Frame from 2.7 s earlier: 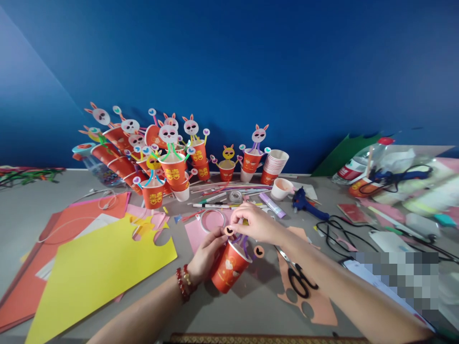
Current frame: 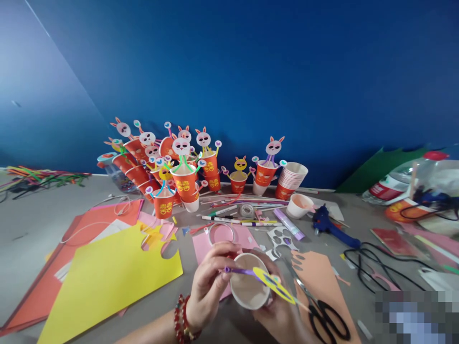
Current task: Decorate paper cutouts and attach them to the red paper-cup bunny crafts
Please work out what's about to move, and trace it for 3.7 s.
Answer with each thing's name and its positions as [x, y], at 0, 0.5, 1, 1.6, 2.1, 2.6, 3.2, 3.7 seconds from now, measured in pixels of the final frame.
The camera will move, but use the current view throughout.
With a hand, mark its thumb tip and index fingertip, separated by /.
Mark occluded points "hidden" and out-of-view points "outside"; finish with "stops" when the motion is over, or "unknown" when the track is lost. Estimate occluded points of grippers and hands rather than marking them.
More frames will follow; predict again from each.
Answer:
red paper-cup bunny with yellow face and purple arms: [250, 279] [255, 288] [253, 287] [250, 281] [244, 273] [241, 274] stops
left hand: [227, 273]/[239, 270] [230, 293]/[243, 278] [229, 287]/[240, 282] [226, 275]/[232, 275] [225, 256]/[227, 256] [223, 247]/[224, 248] stops

